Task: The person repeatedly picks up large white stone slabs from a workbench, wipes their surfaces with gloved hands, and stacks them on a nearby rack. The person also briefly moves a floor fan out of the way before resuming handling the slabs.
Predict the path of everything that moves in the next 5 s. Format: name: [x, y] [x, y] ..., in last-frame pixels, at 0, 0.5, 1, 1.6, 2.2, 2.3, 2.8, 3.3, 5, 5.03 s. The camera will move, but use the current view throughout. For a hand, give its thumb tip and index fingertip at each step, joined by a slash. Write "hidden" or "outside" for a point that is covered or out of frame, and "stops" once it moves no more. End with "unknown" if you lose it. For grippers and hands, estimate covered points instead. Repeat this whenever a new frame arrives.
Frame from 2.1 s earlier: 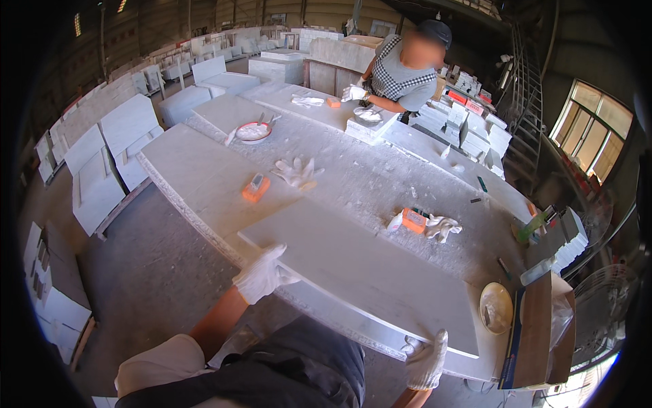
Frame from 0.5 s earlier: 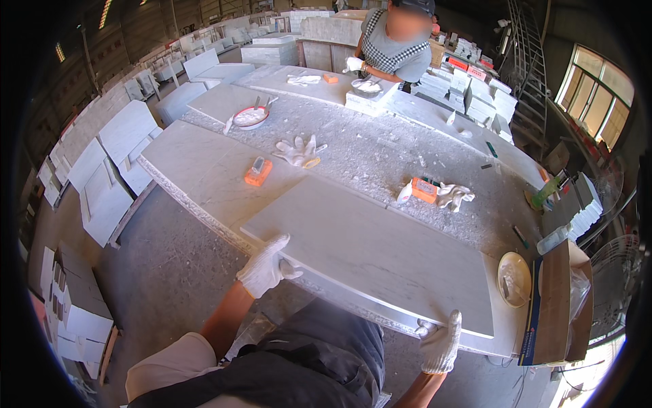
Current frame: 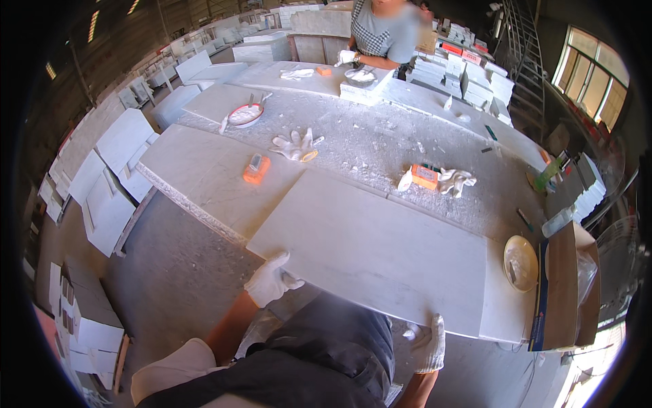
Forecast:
large white marble slab: [369, 248] [376, 268] [381, 268] [370, 265] [376, 268] [374, 267] [387, 268] stops
small metal scraper blade: [511, 271] [511, 271] [511, 271] [511, 271] [511, 271] [511, 271] [511, 271] [511, 271] [474, 268] [473, 271]
left hand: [283, 253]/[296, 255] [280, 271]/[294, 278] [280, 267]/[295, 271] [295, 311]/[300, 317] [312, 316]/[314, 315] [314, 314]/[318, 312] [358, 295]/[369, 279] [367, 297]/[371, 281] [370, 288]/[374, 277] [370, 288]/[374, 277]
right hand: [442, 316]/[428, 307] [404, 345]/[390, 349] [360, 298]/[372, 272] [455, 267]/[475, 260] [433, 263]/[454, 251] [453, 267]/[474, 259] [426, 279]/[447, 265] [430, 289]/[451, 276] [481, 282]/[479, 274] [480, 283]/[478, 276]

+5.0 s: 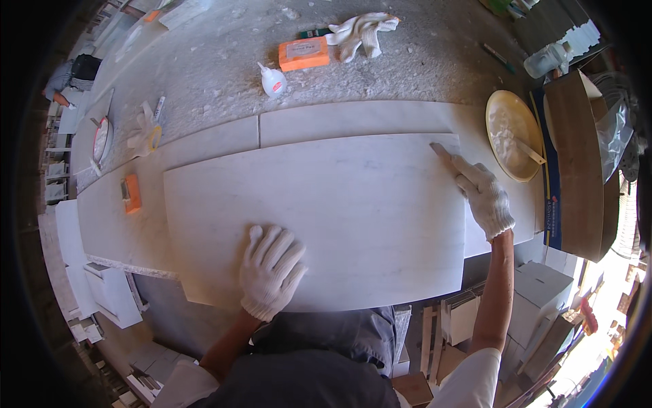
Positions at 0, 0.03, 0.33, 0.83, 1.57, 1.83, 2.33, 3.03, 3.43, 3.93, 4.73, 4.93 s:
large white marble slab: [318, 219] [317, 220] [318, 223] [313, 219] [289, 239] [291, 243] [283, 236] [288, 237] [240, 216] [185, 249] [120, 259] [113, 264]
small metal scraper blade: [445, 158] [444, 162] [439, 163] [519, 154] hidden hidden hidden hidden hidden hidden hidden hidden
left hand: [302, 264]/[298, 249] [302, 263]/[298, 249] [302, 264]/[297, 248] [200, 272]/[187, 263] [192, 285]/[203, 274] [195, 292]/[202, 281] [178, 247]/[154, 239] [174, 218]/[184, 219] [113, 215]/[132, 208] [84, 272]/[103, 258] [90, 277]/[96, 271] [83, 277]/[90, 268]
right hand: [462, 178]/[456, 164] [461, 180]/[454, 166] [459, 178]/[452, 165] [535, 162]/[540, 151] [465, 257]/[461, 267] [465, 253]/[460, 252] [464, 250]/[465, 239] [463, 254]/[462, 248] [500, 199]/[494, 190] [430, 131]/[428, 129] [195, 220]/[219, 212] [177, 242]/[200, 231]

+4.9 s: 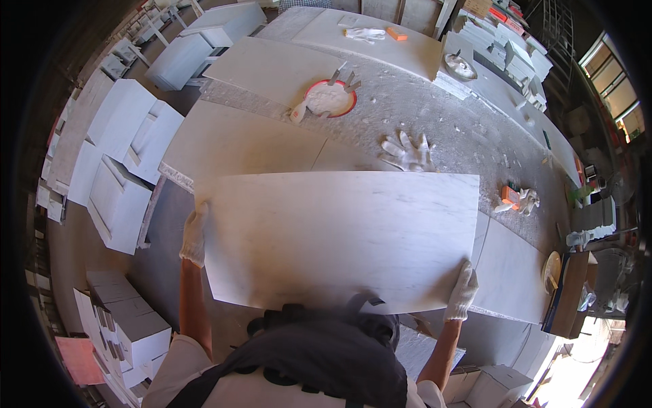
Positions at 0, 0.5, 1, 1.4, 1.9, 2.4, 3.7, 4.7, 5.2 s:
large white marble slab: [340, 240] [339, 198] [399, 203] [397, 203] [386, 224] [379, 226] [379, 217] [386, 230] [384, 235]
left hand: [203, 204]/[213, 199] [250, 134]/[254, 137] [380, 125]/[377, 121] [395, 120]/[391, 117] [363, 127]/[360, 126] [360, 134]/[354, 136] [367, 128]/[359, 134] [358, 123]/[355, 125] [357, 122]/[355, 124]
right hand: [469, 264]/[462, 262] [463, 286]/[460, 280] [457, 326]/[450, 323] [443, 330]/[435, 327] [437, 330]/[426, 328] [437, 332]/[427, 330] [429, 329]/[426, 328] [424, 331]/[419, 327] [419, 355]/[404, 351]

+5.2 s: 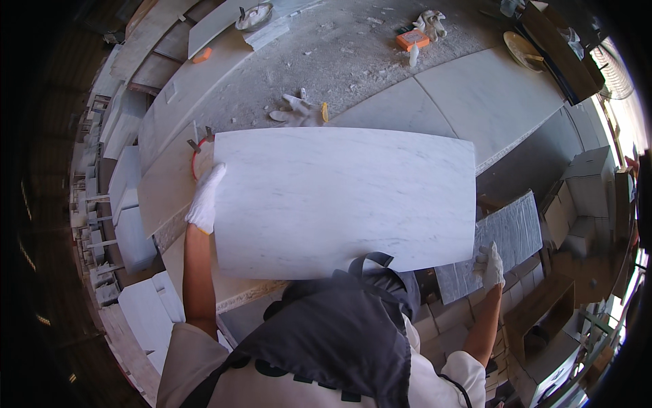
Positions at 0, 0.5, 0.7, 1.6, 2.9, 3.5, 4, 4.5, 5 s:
large white marble slab: [344, 200] [344, 200] [344, 197] [330, 193] [309, 196] [314, 182] [321, 179] [328, 185] [324, 184]
left hand: [221, 166]/[228, 163] [223, 166]/[229, 163] [226, 168]/[231, 167] [196, 203]/[207, 198] [204, 191]/[210, 186] [199, 165]/[210, 162] [221, 159]/[211, 154] [235, 163]/[233, 167] [217, 169]/[228, 170]
right hand: [494, 242]/[480, 250] [479, 194]/[462, 200] [470, 190]/[465, 200] [487, 153]/[482, 163] [489, 151]/[485, 148] [489, 161]/[479, 159] [491, 167]/[482, 166] [486, 171]/[481, 170] [487, 174]/[479, 178]

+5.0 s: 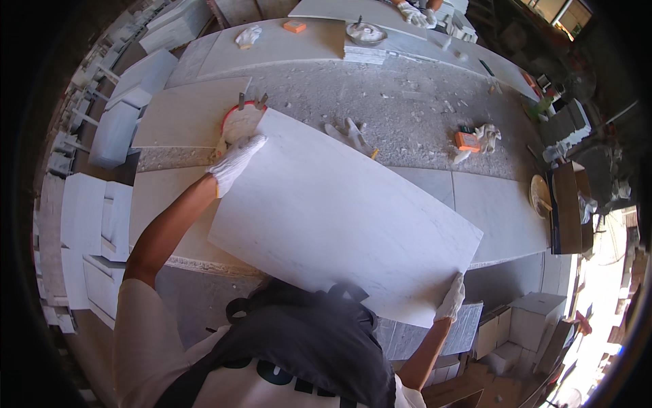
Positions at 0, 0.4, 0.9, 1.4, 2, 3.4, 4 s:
large white marble slab: [341, 214] [356, 230] [350, 227] [330, 217] [328, 213] [190, 305] [134, 307]
left hand: [261, 141]/[265, 147] [240, 146]/[246, 150] [235, 144]/[240, 147] [244, 147]/[246, 147] [249, 158]/[244, 151] [131, 317]/[139, 314] [121, 346]/[129, 344]
right hand: [462, 275]/[453, 274] [471, 272]/[459, 271] [463, 270]/[453, 267] [461, 273]/[453, 267] [460, 262]/[454, 255] [300, 250]/[307, 240] [136, 212]/[152, 201]

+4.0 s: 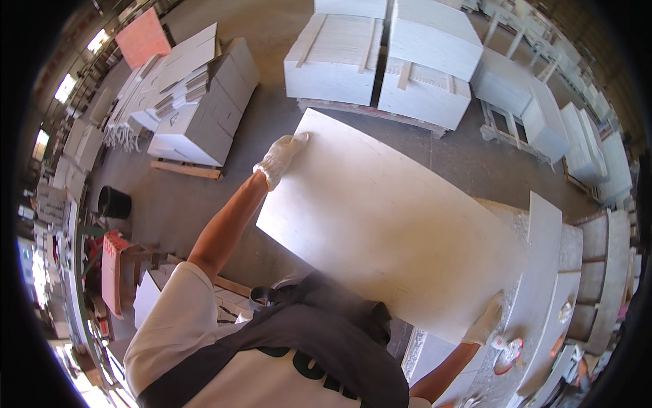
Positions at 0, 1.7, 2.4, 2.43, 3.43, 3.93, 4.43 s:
large white marble slab: [389, 224] [299, 148] [279, 171] [279, 172] [322, 182] [388, 206] [425, 274]
left hand: [306, 135]/[306, 143] [202, 155]/[212, 161] [205, 156]/[214, 164] [205, 156]/[214, 164] [247, 126]/[253, 132] [392, 110]/[380, 113] [501, 217]/[495, 199]
right hand: [503, 294]/[499, 292] [414, 102]/[417, 113] [400, 146]/[395, 155] [400, 148]/[395, 157] [430, 223]/[427, 229] [428, 323]/[422, 318] [363, 380]/[361, 369]

